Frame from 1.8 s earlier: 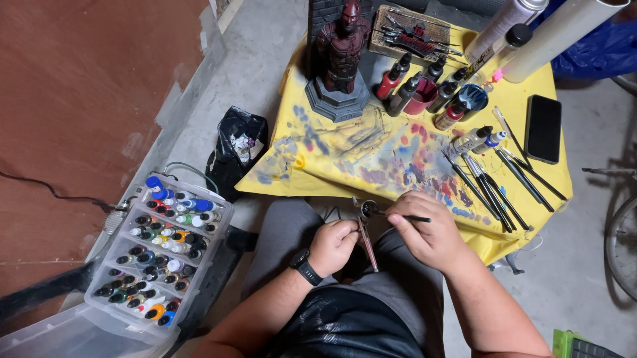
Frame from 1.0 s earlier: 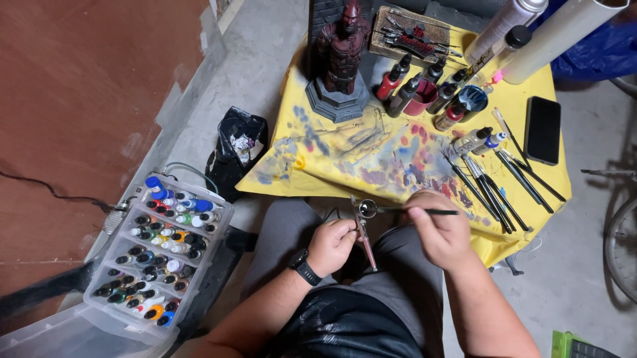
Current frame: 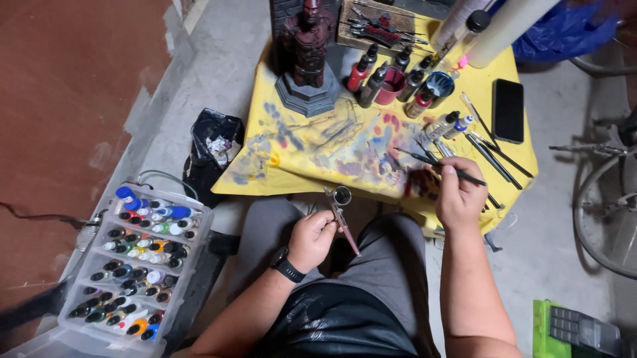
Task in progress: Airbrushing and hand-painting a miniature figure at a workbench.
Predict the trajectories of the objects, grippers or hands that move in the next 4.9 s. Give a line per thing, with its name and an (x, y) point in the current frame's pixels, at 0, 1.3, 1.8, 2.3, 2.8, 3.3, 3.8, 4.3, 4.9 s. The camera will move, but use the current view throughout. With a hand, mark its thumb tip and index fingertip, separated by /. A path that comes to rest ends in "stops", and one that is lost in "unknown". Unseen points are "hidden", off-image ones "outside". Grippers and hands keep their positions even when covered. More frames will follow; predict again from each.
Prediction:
silver and red airbrush: (341, 221) (343, 226) (345, 224) (354, 192) (352, 173) (349, 170) (344, 168) (345, 170) (346, 173)
thin black paintbrush: (441, 166) (438, 159) (456, 162) (447, 170) (456, 190) (455, 186) (486, 150) (497, 153) (503, 159)
left hand: (336, 221)/(342, 227) (338, 225)/(344, 228) (340, 224)/(345, 227) (346, 192)/(353, 198) (344, 173)/(353, 179) (342, 171)/(354, 176) stops
right hand: (450, 165)/(444, 162) (434, 155)/(429, 158) (465, 154)/(454, 162) (447, 162)/(441, 166) (454, 188)/(457, 184) (450, 186)/(447, 177) (484, 161)/(487, 161) (503, 169)/(505, 171) (512, 175)/(514, 175)

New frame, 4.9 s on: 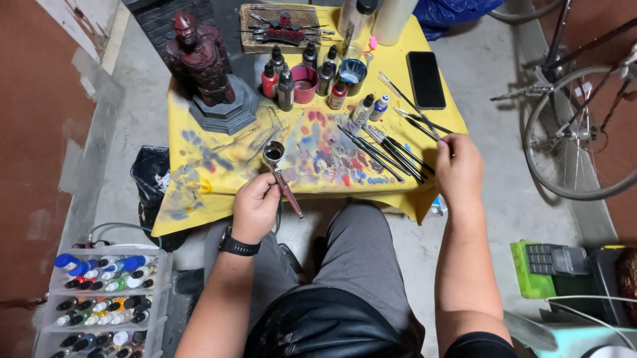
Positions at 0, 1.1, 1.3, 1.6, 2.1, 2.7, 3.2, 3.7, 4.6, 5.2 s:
thin black paintbrush: (431, 129) (415, 125) (415, 125) (415, 125) hidden hidden hidden hidden hidden hidden
fine-tipped black paintbrush: hidden hidden hidden hidden hidden hidden (402, 141) (404, 145) (437, 143) (411, 146)
left hand: (278, 184)/(288, 182) (277, 183)/(287, 184) (278, 184)/(287, 181) (278, 184)/(287, 184) (279, 183)/(287, 191) (279, 184)/(288, 191) (280, 187)/(286, 193) (282, 188)/(287, 195) (280, 186)/(288, 191) (279, 187)/(289, 185)
right hand: (442, 142)/(444, 141) (434, 127)/(439, 128) (434, 126)/(438, 127) (423, 131)/(427, 131) (428, 135)/(424, 136) (407, 148)/(412, 146) (413, 153)/(410, 155) (418, 152)/(414, 143) (444, 145)/(435, 139) (409, 156)/(415, 150)

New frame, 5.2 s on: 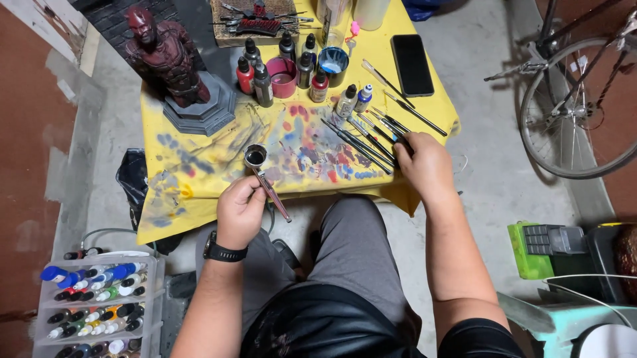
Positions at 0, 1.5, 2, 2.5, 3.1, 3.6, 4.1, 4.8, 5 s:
black paintbrush with pale bristles: hidden (378, 156) (324, 169) (294, 159) (290, 152) (289, 150) (294, 146) (297, 144) (299, 144)
right hand: (396, 146)/(403, 139) (394, 173)/(386, 153) (303, 172)/(305, 162) (270, 160)/(276, 163) (269, 155)/(275, 159) (268, 152)/(273, 158) (270, 150)/(271, 156) (272, 147)/(275, 156) (276, 146)/(279, 157)

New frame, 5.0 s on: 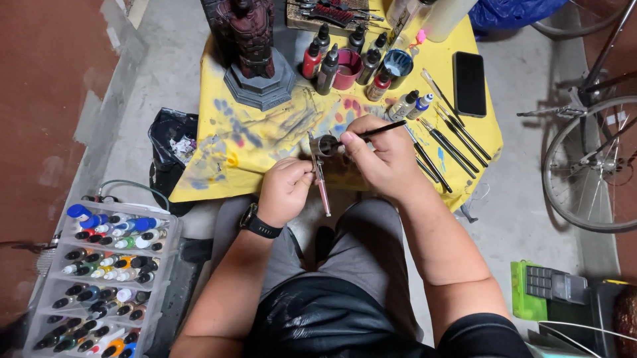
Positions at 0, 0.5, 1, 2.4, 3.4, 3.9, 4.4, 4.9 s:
silver and red airbrush: (320, 175) (319, 174) (319, 175) (309, 170) stops
black paintbrush with pale bristles: (370, 133) (368, 134) (370, 137) (370, 133) (360, 142) (381, 153) (378, 142) (382, 166)
right hand: (347, 130)/(346, 142) (344, 131)/(344, 139) (347, 131)/(346, 140) (364, 130)/(361, 133) (353, 141)/(349, 146) (370, 149)/(366, 156) (370, 142)/(367, 148) (376, 161)/(372, 165)

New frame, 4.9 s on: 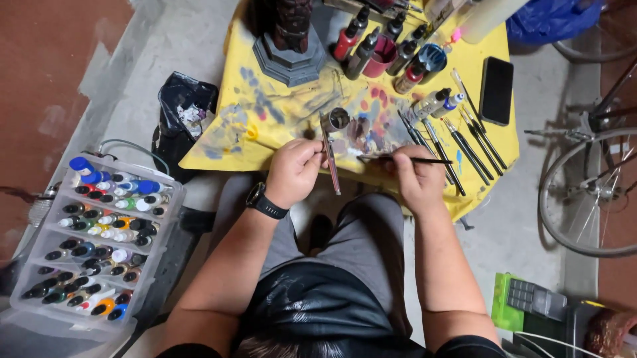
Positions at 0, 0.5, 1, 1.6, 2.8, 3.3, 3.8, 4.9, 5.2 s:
black paintbrush with pale bristles: (405, 159) (409, 174) (396, 198) (412, 198) (478, 206) (499, 160) (488, 151) stops
thick black paintbrush: (444, 158) (444, 158) (444, 158) (444, 158) (444, 158) (444, 158) (444, 158) (457, 175) (427, 147)
right hand: (400, 154)/(395, 157) (393, 171)/(389, 169) (377, 188)/(377, 187) (394, 188)/(392, 189) (430, 194)/(426, 195) (474, 171)/(479, 172) (463, 163)/(462, 159) (462, 194)/(459, 158) (431, 148)/(428, 138)

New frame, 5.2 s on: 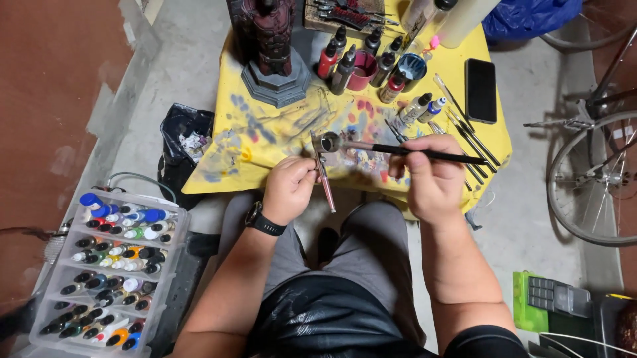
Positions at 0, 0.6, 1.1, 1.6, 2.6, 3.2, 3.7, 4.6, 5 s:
silver and red airbrush: (322, 172) (323, 173) (322, 172) (324, 171) (323, 173) (324, 173) (321, 172) (250, 163) (250, 164)
thick black paintbrush: (410, 152) (370, 135) (370, 136) (371, 139) (376, 137) (374, 139) (392, 140) (308, 143) (331, 143)
left hand: (314, 169)/(318, 175) (314, 169)/(317, 171) (313, 168)/(316, 171) (314, 168)/(318, 172) (314, 169)/(318, 172) (314, 168)/(317, 172) (312, 169)/(318, 178) (248, 162)/(258, 161) (250, 161)/(258, 159)
right hand: (413, 153)/(409, 144) (355, 131)/(354, 128) (355, 133)/(354, 130) (355, 135)/(355, 135) (362, 132)/(360, 138) (358, 136)/(358, 138) (393, 134)/(387, 139) (301, 141)/(298, 140) (323, 138)/(320, 141)

